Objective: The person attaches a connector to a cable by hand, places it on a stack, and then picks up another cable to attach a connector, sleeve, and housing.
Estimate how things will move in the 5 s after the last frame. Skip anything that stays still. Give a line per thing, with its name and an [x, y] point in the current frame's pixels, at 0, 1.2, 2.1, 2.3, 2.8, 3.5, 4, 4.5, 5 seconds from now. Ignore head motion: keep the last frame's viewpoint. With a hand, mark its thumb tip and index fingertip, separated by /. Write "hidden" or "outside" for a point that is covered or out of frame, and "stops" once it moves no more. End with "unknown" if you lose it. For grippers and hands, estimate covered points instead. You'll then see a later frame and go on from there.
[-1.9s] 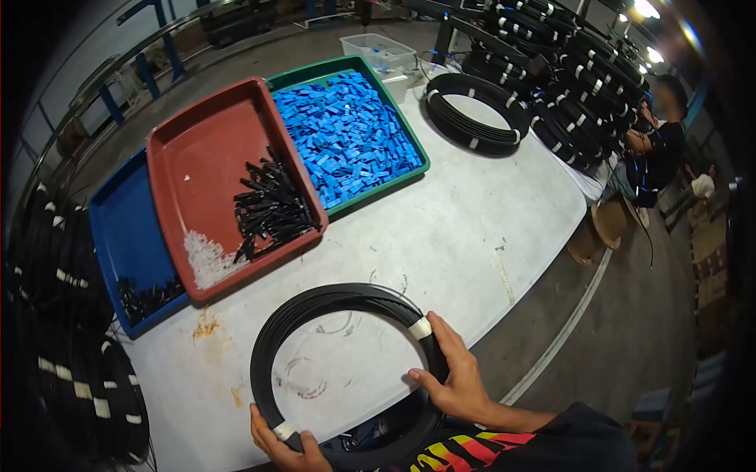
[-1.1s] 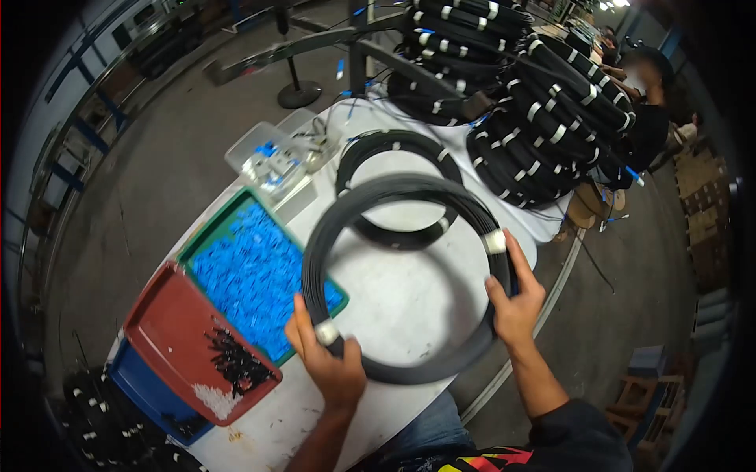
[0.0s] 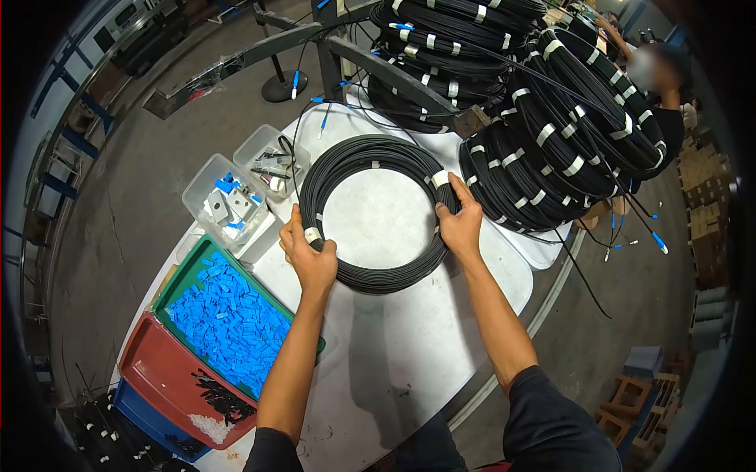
taped black cable coil: [378, 211] [382, 201] [388, 189] stops
taped black cable coil: hidden hidden [100, 456] [100, 454] [121, 454] outside outside stops
left hand: [325, 243]/[293, 206] [328, 248]/[295, 233] [114, 469]/outside [111, 467]/outside outside outside outside outside outside/[265, 467]
right hand: [442, 205]/[451, 174] [469, 193]/[470, 185] [87, 435]/[78, 403] [97, 433]/[77, 409] [111, 437]/[83, 406] [321, 469]/[291, 468] [307, 458]/[293, 457] [264, 449]/[254, 440] [232, 451]/[229, 448]

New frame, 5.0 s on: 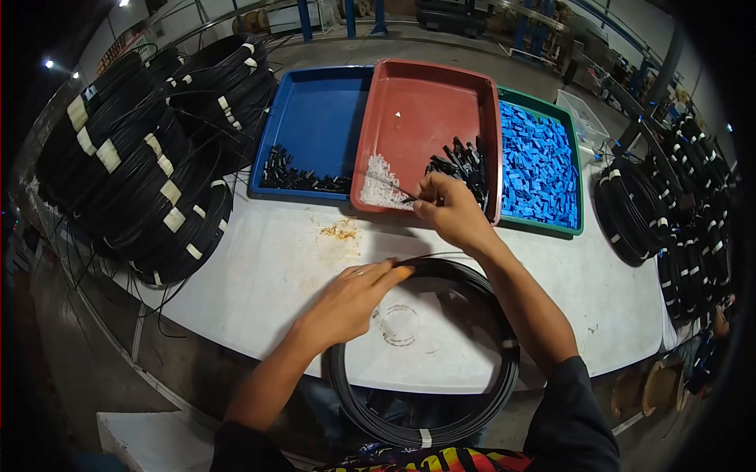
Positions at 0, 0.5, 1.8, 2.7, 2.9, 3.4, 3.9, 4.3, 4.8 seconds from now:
taped black cable coil: [423, 352] [430, 348] [411, 323] [411, 321] [417, 322] [438, 342] [442, 346] [430, 346] [431, 341]
small black connector boot: hidden hidden hidden [288, 170] [281, 163] [443, 223] [460, 244] [410, 268] [410, 268]
left hand: [371, 300]/[406, 268] [417, 280]/[446, 274] [268, 158]/[274, 152] [280, 171]/[284, 167] [281, 165]/[282, 158] [440, 225]/[445, 215] [459, 250]/[461, 239] [396, 219]/[399, 210] [264, 161]/[275, 156]
right hand: [417, 204]/[417, 197] [413, 211]/[414, 205] [425, 234]/[422, 231] [422, 237]/[422, 235] [422, 236]/[419, 231] [479, 241]/[478, 239] [482, 250]/[482, 246] [478, 255]/[478, 252] [476, 255]/[479, 255]

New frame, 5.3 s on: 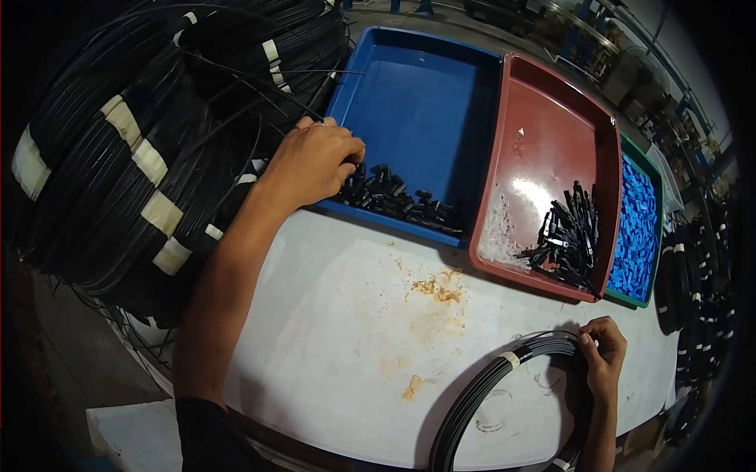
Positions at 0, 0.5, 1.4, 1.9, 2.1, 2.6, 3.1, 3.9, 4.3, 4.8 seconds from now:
taped black cable coil: [514, 415] [514, 414] [537, 430] [549, 428] [544, 429] [528, 430] [537, 428] [543, 428] [548, 431] [552, 428]
small black connector sleeve: hidden [357, 160] [583, 303] [576, 320] [578, 323] [582, 326] [579, 327] [583, 336] [581, 345] hidden
left hand: [348, 168]/[358, 158] [357, 159]/[361, 152] [579, 310]/[585, 293] [569, 329]/[574, 314] [570, 330]/[575, 319] [575, 333]/[580, 324] [571, 334]/[577, 321] [570, 339]/[577, 331] [569, 343]/[573, 343] [583, 328]/[588, 320]
right hand: [580, 335]/[582, 336] [579, 339]/[582, 338] [604, 318]/[604, 314] [599, 331]/[604, 325] [594, 332]/[598, 327] [593, 334]/[598, 327] [594, 334]/[598, 330] [585, 342]/[593, 332] [577, 350]/[590, 338] [581, 353]/[586, 345]

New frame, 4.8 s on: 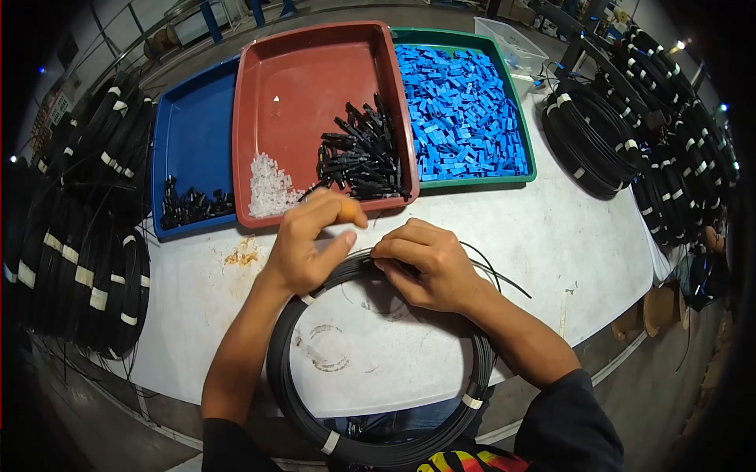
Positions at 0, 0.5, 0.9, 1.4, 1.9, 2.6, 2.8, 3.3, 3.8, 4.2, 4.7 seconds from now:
taped black cable coil: [380, 359] [379, 346] [379, 341] [375, 332] [372, 333] [379, 364] [377, 365] stops
long black connector body: hidden hidden hidden hidden hidden [336, 215] [345, 233] [351, 242] [344, 249] [340, 255] [338, 247]
left hand: [348, 237]/[352, 227] [385, 166]/[393, 150] [351, 179]/[360, 172] [353, 157]/[364, 148] [372, 183]/[380, 175] [332, 232]/[338, 198] [347, 250]/[347, 219] [346, 252]/[346, 220] [347, 255]/[345, 237] [346, 257]/[338, 244] [346, 253]/[331, 236]

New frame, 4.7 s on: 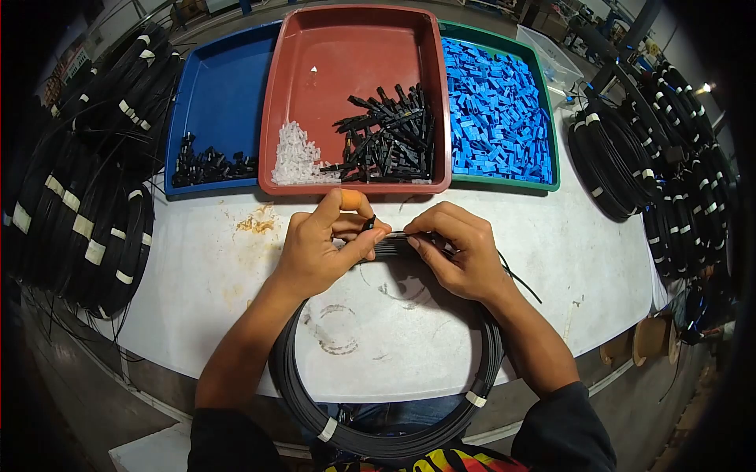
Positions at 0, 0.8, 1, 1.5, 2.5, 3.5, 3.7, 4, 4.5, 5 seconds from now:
long black connector body: [369, 224] [371, 229] [373, 232] [364, 239] [376, 248] [386, 249] [385, 250] [384, 252] [364, 247] [381, 252]
left hand: [376, 232]/[363, 212] [384, 251]/[374, 206] [382, 250]/[378, 218] [384, 245]/[359, 204] [395, 267]/[378, 220] [389, 259]/[384, 244] [385, 259]/[381, 247] [385, 258]/[380, 248] [379, 249]/[375, 236] [387, 261]/[383, 244]
right hand: [416, 242]/[412, 232] [415, 243]/[411, 234] [415, 243]/[411, 234] [412, 246]/[409, 235] [410, 255]/[411, 244] [407, 259]/[408, 246] unknown

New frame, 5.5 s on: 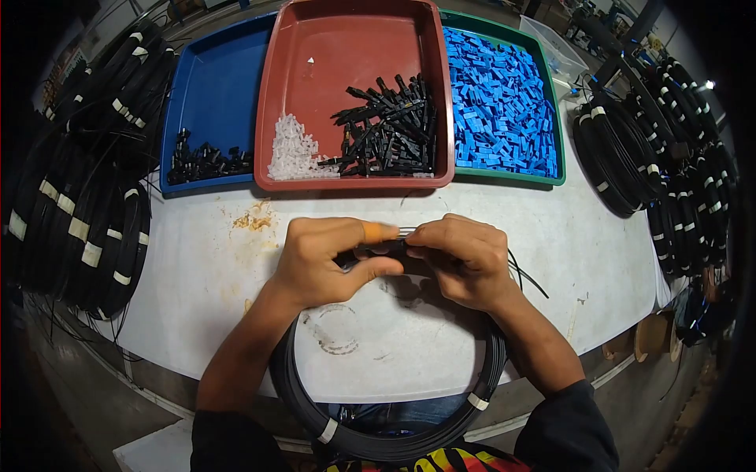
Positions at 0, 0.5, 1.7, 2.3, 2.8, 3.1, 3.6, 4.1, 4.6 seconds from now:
taped black cable coil: [387, 350] [386, 353] [388, 353] [387, 352] [389, 352] [387, 352] [387, 352] [385, 347] [371, 326]
long black connector body: [384, 248] [399, 246] [401, 250] [396, 249] [386, 243] [394, 241] [382, 242] [379, 245] [389, 246]
left hand: [393, 257]/[389, 240] [386, 259]/[390, 252] [386, 258]/[391, 255] [388, 256]/[393, 237] [381, 251]/[370, 200] [379, 246]/[365, 195] [378, 247]/[365, 192] [265, 150]/[265, 140] [305, 157]/[308, 150]
right hand: [418, 254]/[412, 240] [414, 250]/[414, 237] [411, 256]/[413, 244] [423, 258]/[412, 240] [433, 260]/[401, 241] [429, 254]/[400, 232] [429, 258]/[399, 239] [427, 256]/[400, 236] [416, 255]/[403, 234]

